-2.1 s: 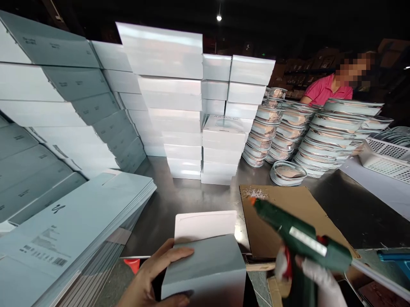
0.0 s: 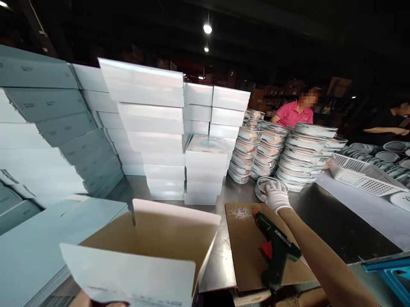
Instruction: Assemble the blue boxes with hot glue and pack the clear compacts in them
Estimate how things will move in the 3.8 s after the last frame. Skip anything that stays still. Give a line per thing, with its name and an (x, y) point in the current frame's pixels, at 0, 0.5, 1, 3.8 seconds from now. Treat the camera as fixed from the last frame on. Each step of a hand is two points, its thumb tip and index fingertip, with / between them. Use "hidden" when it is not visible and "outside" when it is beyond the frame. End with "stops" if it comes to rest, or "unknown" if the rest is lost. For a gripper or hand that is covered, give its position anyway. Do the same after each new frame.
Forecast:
green hot glue gun: (277, 241) (277, 241) hidden (269, 237)
clear oval compact: (269, 188) (243, 201) (191, 229) hidden

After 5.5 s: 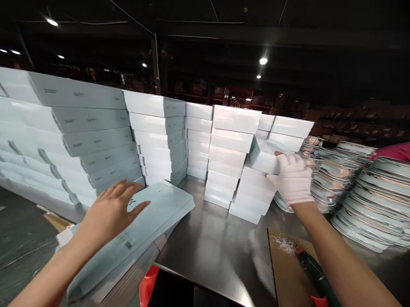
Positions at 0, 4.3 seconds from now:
light blue cardboard box: (268, 156) (267, 165)
light blue cardboard box: (135, 226) outside
left hand: (149, 198)/(144, 188) outside/(219, 298)
right hand: (270, 174)/(276, 156) outside

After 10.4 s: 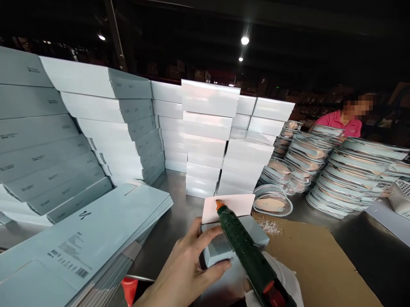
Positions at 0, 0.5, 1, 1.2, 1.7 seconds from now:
light blue cardboard box: (231, 239) (226, 245) (224, 251) stops
left hand: (225, 263)/(228, 232) (214, 254)/(215, 229) (202, 272)/(214, 241) (206, 271)/(209, 240) (202, 271)/(213, 267)

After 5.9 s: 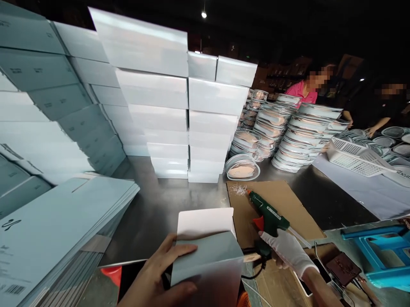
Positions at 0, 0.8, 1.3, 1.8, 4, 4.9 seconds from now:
light blue cardboard box: (206, 256) (193, 244) (198, 250) (199, 261) (164, 227) (194, 223)
clear oval compact: (243, 168) (243, 168) (243, 168) (243, 168) (261, 154) (192, 218)
left hand: (191, 277)/(192, 248) (186, 274)/(192, 240) (186, 278)/(188, 246) (173, 298)/(180, 258) (142, 246)/(151, 222) (170, 253)/(168, 206)

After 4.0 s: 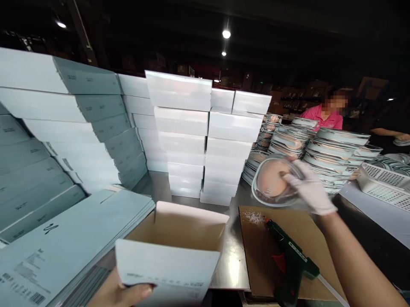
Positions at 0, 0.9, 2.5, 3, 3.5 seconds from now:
light blue cardboard box: (173, 254) (204, 256) (209, 233) (210, 241) (207, 250)
clear oval compact: (277, 182) (202, 249) hidden hidden hidden
left hand: (150, 276)/(161, 246) (177, 290)/(179, 230) (204, 253)/(210, 228) (202, 255)/(204, 231) (186, 280)/(198, 243)
right hand: (279, 168)/(282, 159) (241, 282)/(231, 232) unknown

